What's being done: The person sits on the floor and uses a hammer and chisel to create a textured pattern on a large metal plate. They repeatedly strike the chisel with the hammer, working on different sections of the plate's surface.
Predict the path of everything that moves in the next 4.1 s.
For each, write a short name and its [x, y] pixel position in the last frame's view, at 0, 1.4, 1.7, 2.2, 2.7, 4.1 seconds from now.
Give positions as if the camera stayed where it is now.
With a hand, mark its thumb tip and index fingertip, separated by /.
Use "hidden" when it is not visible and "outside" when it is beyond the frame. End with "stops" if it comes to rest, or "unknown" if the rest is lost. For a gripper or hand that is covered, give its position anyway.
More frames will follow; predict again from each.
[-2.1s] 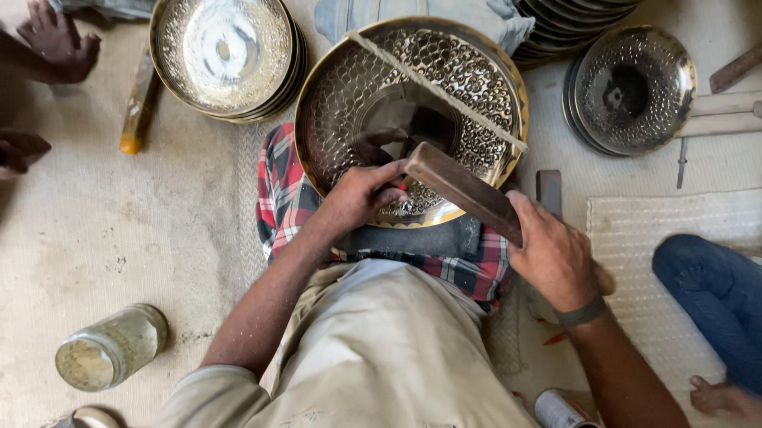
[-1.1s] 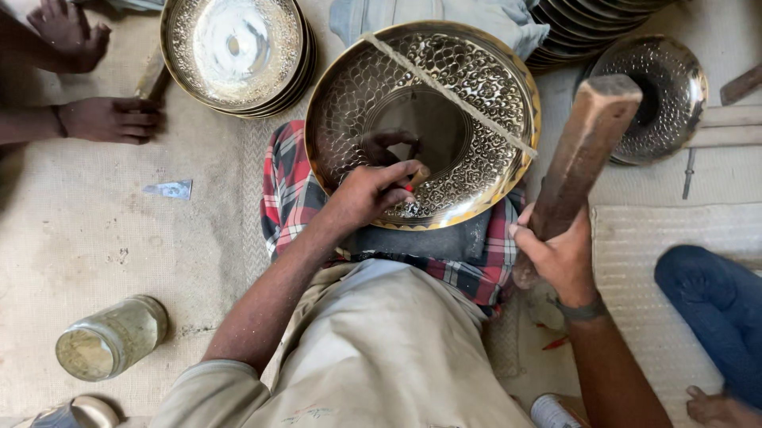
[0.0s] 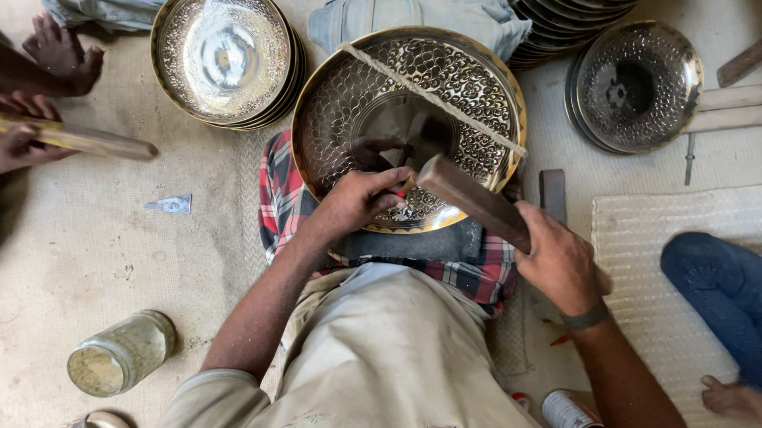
long wooden mallet stick: [510, 222] [520, 217] [558, 232] [514, 219] [502, 219] [521, 217]
small chisel with red band: [404, 189] [402, 192] [392, 177] [404, 186] stops
left hand: [400, 204]/[412, 171] [401, 206]/[414, 175] [393, 195]/[399, 161] [403, 204]/[413, 170] [400, 201]/[416, 169] [403, 199]/[419, 168]
right hand: [512, 247]/[518, 199] [509, 248]/[527, 211] [521, 257]/[551, 229] [497, 240]/[514, 204] [501, 247]/[519, 200] [501, 242]/[526, 205]

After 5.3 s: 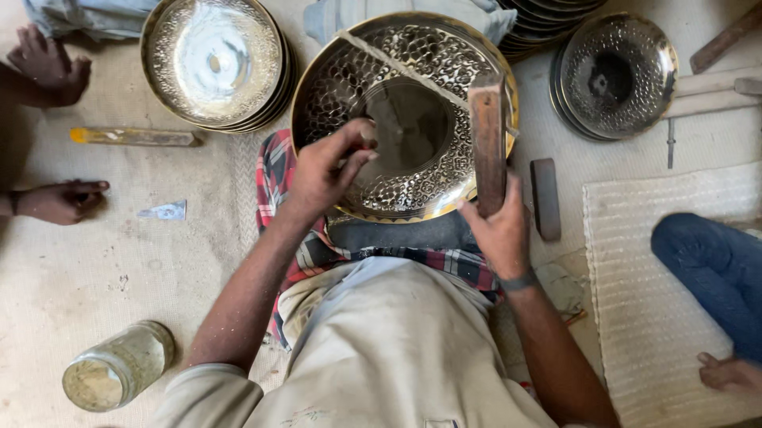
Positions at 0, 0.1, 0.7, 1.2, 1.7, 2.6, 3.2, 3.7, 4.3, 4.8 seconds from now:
long wooden mallet stick: [491, 172] [504, 152] [513, 198] [528, 174] [540, 178] [543, 183] [520, 201] [508, 212] [613, 268] [563, 163]
small chisel with red band: [367, 141] [379, 155] [421, 155] [418, 153] [417, 155] [420, 157] [419, 159] [417, 157] [399, 155] [408, 156]
left hand: [371, 158]/[369, 131] [382, 167]/[377, 139] [423, 170]/[426, 137] [422, 168]/[422, 130] [420, 171]/[424, 134] [419, 171]/[428, 135] [419, 170]/[431, 135] [414, 169]/[428, 136] [403, 173]/[401, 136] [412, 172]/[409, 138]
right hand: [463, 207]/[496, 174] [481, 177]/[513, 143] [506, 222]/[531, 182] [532, 202]/[554, 149] [531, 211]/[544, 159] [533, 216]/[550, 164] [524, 219]/[546, 168] [512, 237]/[539, 190] [594, 243]/[597, 244] [517, 205]/[543, 158]

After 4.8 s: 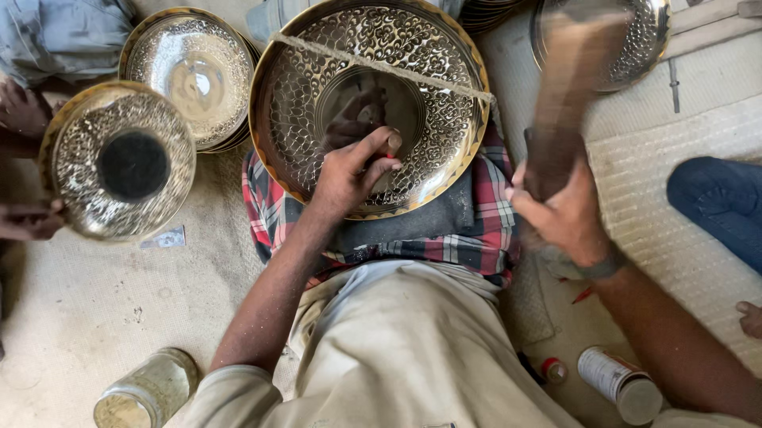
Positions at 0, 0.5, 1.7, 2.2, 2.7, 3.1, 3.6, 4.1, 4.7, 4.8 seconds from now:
long wooden mallet stick: [556, 137] [515, 154] [557, 124] [578, 123] [557, 135] [532, 154] [525, 180] [502, 207] [500, 211] [541, 201]
small chisel with red band: [392, 151] [394, 151] [398, 151] [397, 151] [396, 153] [395, 153] [364, 155] [408, 169] stops
left hand: [398, 167]/[390, 132] [399, 167]/[395, 130] [402, 168]/[401, 128] [400, 168]/[400, 130] [398, 169]/[402, 131] [397, 168]/[403, 129] [383, 168]/[370, 133] [407, 180]/[427, 147] stops
right hand: [513, 186]/[535, 133] [521, 184]/[528, 127] [514, 182]/[529, 134] [518, 183]/[537, 136] [515, 195]/[534, 141] [513, 193]/[535, 150] [503, 219]/[525, 172] [493, 234]/[520, 195] [502, 235]/[520, 200] [504, 231]/[528, 198]

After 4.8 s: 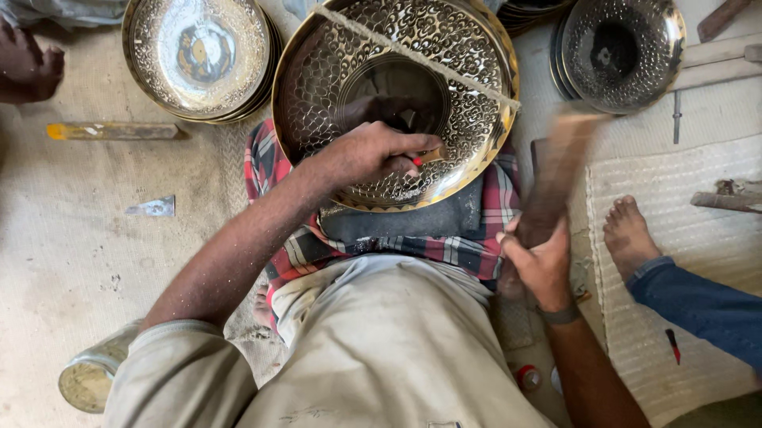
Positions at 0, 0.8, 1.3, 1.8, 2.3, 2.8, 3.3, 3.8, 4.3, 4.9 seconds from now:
long wooden mallet stick: [544, 204] [540, 205] [513, 210] [533, 207] [541, 202] [520, 210] [511, 215] [509, 189] [506, 152] [537, 150]
small chisel with red band: [420, 159] [419, 162] [421, 161] [418, 164] [419, 163] [417, 165] [413, 165] [392, 151] stops
left hand: [417, 175]/[439, 140] [417, 175]/[443, 143] [415, 173]/[443, 145] [416, 176]/[442, 148] [418, 178]/[444, 149] [417, 178]/[444, 147] [408, 172]/[438, 147] [395, 165]/[393, 136] [397, 167]/[398, 132] [397, 170]/[400, 136]
right hand: [505, 232]/[531, 201] [502, 235]/[530, 201] [503, 236]/[528, 198] [503, 228]/[537, 196] [502, 233]/[524, 202] [502, 233]/[527, 201] [497, 241]/[518, 203] [503, 220]/[526, 176] [513, 189]/[519, 137] [516, 199]/[527, 147]

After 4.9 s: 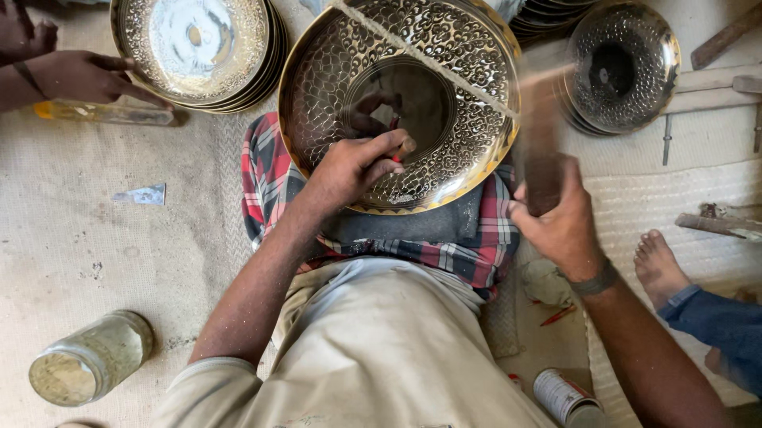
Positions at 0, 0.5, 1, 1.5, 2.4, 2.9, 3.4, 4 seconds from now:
long wooden mallet stick: [542, 160] [518, 175] [510, 192] [537, 172] [514, 214] [576, 208] [502, 215] [517, 220]
small chisel with red band: [399, 156] [402, 159] [399, 162] [400, 162] [398, 147] [419, 171] stops
left hand: [401, 170]/[407, 135] [403, 176]/[410, 138] [401, 177]/[411, 138] [402, 179]/[414, 140] [404, 169]/[415, 139] [414, 186]/[436, 151] stops
right hand: [516, 207]/[532, 157] [516, 208]/[538, 161] [512, 209]/[531, 168] [512, 208]/[537, 165] [502, 243]/[525, 204] [506, 232]/[530, 215] [499, 242]/[524, 206] [497, 245]/[517, 209]

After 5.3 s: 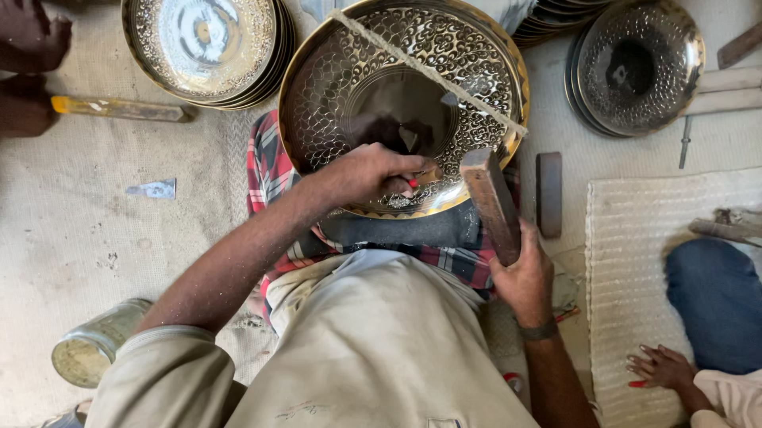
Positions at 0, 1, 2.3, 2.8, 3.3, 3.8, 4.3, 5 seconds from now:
long wooden mallet stick: [501, 226] [519, 229] [519, 229] [454, 185] [458, 152] [487, 168] [485, 175] [486, 180]
small chisel with red band: [417, 181] [417, 185] [400, 163] [361, 180] [358, 182] [362, 188] stops
left hand: [407, 191]/[434, 166] [404, 190]/[436, 168] [400, 174]/[414, 147] [371, 192]/[357, 167] [370, 193]/[354, 169] [370, 194]/[356, 169] [372, 195]/[358, 170] [371, 194]/[357, 164]
right hand: [496, 255]/[521, 218] [502, 249]/[527, 219] [493, 252]/[515, 230] [471, 214]/[469, 155] [481, 177]/[457, 124] [482, 192]/[465, 132] [487, 196]/[463, 140] [489, 201]/[469, 141]

